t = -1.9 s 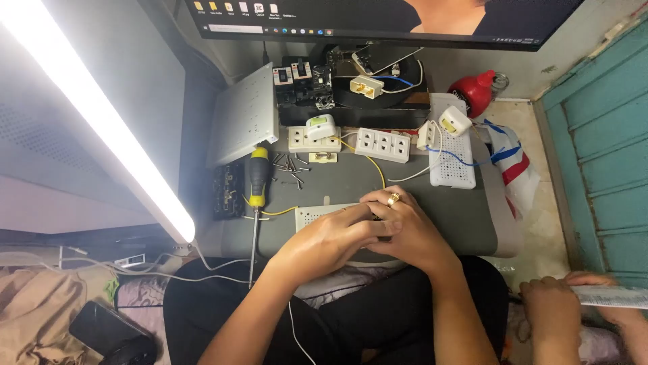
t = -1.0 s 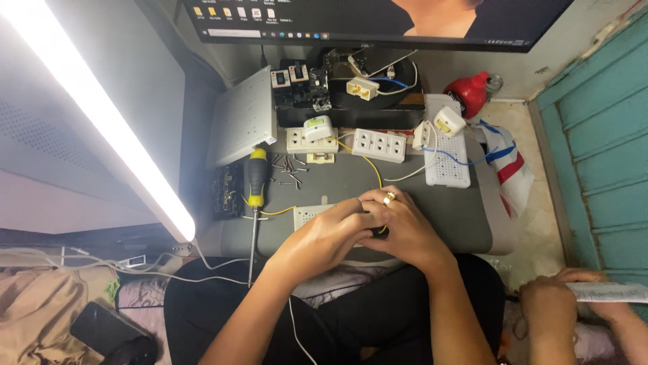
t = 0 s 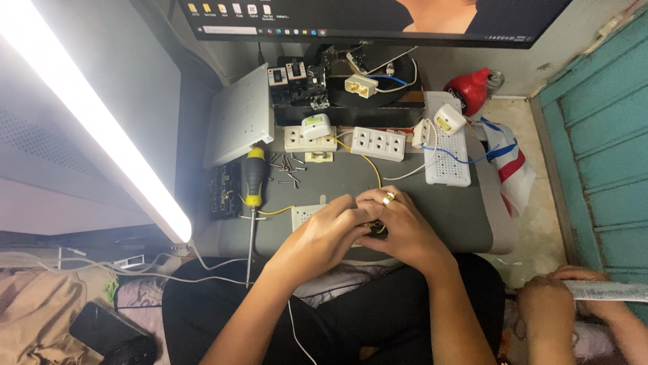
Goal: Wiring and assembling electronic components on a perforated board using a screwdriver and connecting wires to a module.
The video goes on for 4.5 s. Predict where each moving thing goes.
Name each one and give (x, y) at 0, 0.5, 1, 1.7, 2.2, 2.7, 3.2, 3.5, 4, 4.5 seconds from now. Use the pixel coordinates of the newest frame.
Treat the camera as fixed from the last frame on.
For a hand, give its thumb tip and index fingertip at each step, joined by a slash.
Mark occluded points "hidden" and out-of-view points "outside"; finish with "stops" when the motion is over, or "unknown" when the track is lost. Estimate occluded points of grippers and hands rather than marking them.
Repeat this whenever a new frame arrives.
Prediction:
left hand: (366, 231)/(367, 222) (361, 228)/(363, 229) (367, 231)/(364, 229) (371, 229)/(374, 229) (364, 226)/(364, 226) (364, 223)/(367, 226) (361, 226)/(364, 230) (360, 223)/(358, 233) (366, 225)/(366, 229) (364, 226)/(362, 226)
right hand: (358, 242)/(354, 214) (349, 228)/(364, 229) (353, 221)/(373, 241) (355, 223)/(373, 231) (359, 222)/(367, 237) (361, 219)/(372, 237) (359, 221)/(370, 234) (361, 222)/(370, 237) (364, 223)/(374, 240) (360, 222)/(370, 233)

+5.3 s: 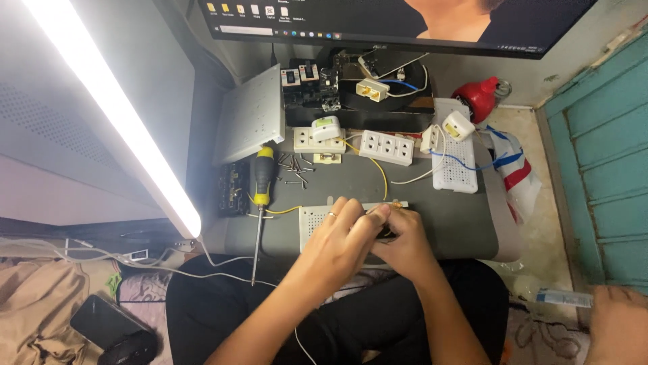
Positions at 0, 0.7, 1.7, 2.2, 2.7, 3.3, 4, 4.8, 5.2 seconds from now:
right hand: (360, 226)/(373, 232) (366, 220)/(371, 234) (367, 215)/(375, 232) (359, 218)/(374, 227) (365, 216)/(371, 236) (368, 227)/(380, 233) (365, 226)/(374, 234) (370, 226)/(377, 241) (365, 223)/(378, 234)

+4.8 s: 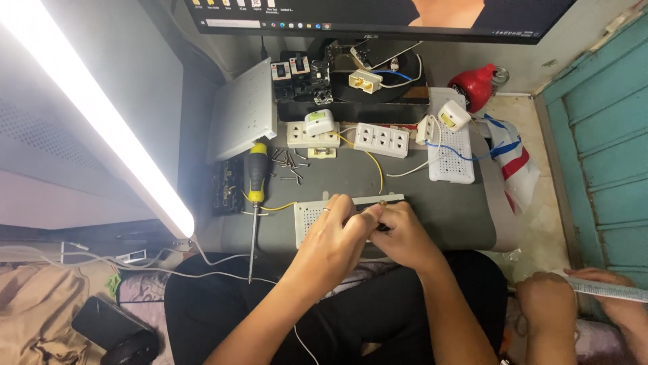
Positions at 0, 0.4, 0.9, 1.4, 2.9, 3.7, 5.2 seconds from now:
right hand: (366, 222)/(373, 237) (361, 219)/(374, 230) (360, 219)/(372, 235) (363, 218)/(372, 234) (360, 216)/(372, 224) (357, 222)/(367, 228) (359, 218)/(368, 229)

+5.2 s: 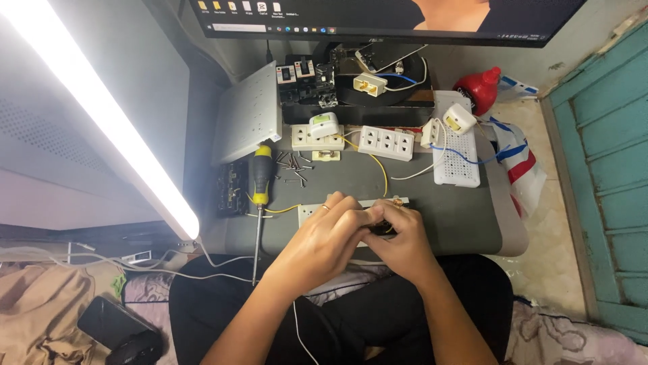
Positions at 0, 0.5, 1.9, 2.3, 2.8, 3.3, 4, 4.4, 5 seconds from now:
left hand: (369, 229)/(368, 225) (375, 227)/(366, 227) (376, 225)/(372, 228) (376, 226)/(368, 228) (376, 226)/(382, 220) (371, 223)/(378, 208) (372, 225)/(371, 210) (378, 225)/(383, 206) (371, 226)/(382, 206)
right hand: (363, 222)/(372, 232) (363, 225)/(369, 231) (363, 221)/(371, 233) (364, 221)/(371, 231) (367, 219)/(366, 233) (358, 236)/(367, 225) (362, 239)/(358, 215) stops

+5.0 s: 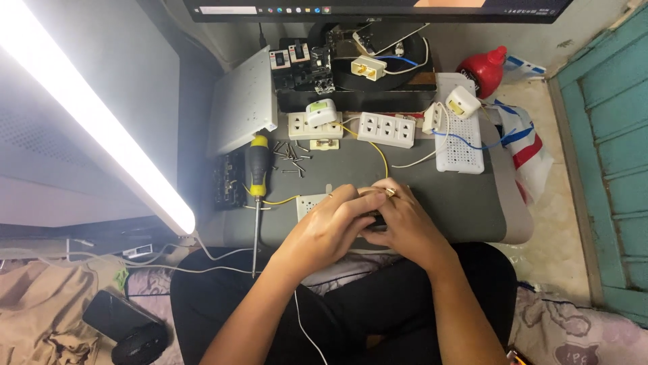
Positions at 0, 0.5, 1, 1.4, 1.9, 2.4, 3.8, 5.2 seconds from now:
small dark-handled screwdriver: hidden hidden hidden hidden hidden hidden (369, 210) (403, 173)
left hand: (369, 218)/(379, 197) (374, 219)/(379, 200) (375, 219)/(382, 202) (373, 218)/(384, 199) (375, 220)/(383, 202) (378, 220)/(390, 201) (367, 219)/(377, 193) (410, 187)/(405, 149)
right hand: (361, 231)/(361, 208) (365, 232)/(360, 196) (365, 233)/(360, 195) (364, 230)/(361, 197) (364, 232)/(361, 200) (368, 230)/(363, 198) (366, 235)/(368, 204) unknown

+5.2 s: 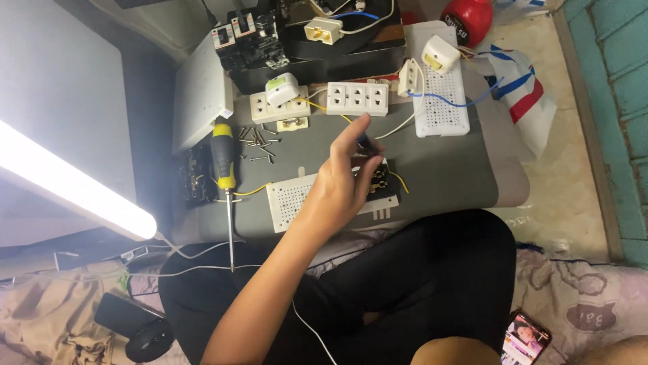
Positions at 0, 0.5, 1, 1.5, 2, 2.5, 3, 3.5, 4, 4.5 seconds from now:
small dark-handled screwdriver: (364, 144) (370, 143) (381, 140) (382, 142) (383, 148) (389, 146) (384, 149) (381, 143) (388, 146) (388, 149)
left hand: (375, 158)/(361, 117) (378, 157)/(369, 116) (380, 153)/(391, 112) (393, 150)/(399, 112) (398, 153)/(401, 122) (399, 151)/(411, 117) (393, 154)/(406, 120) (400, 152)/(398, 121) (394, 150)/(406, 120) (395, 151)/(407, 125)

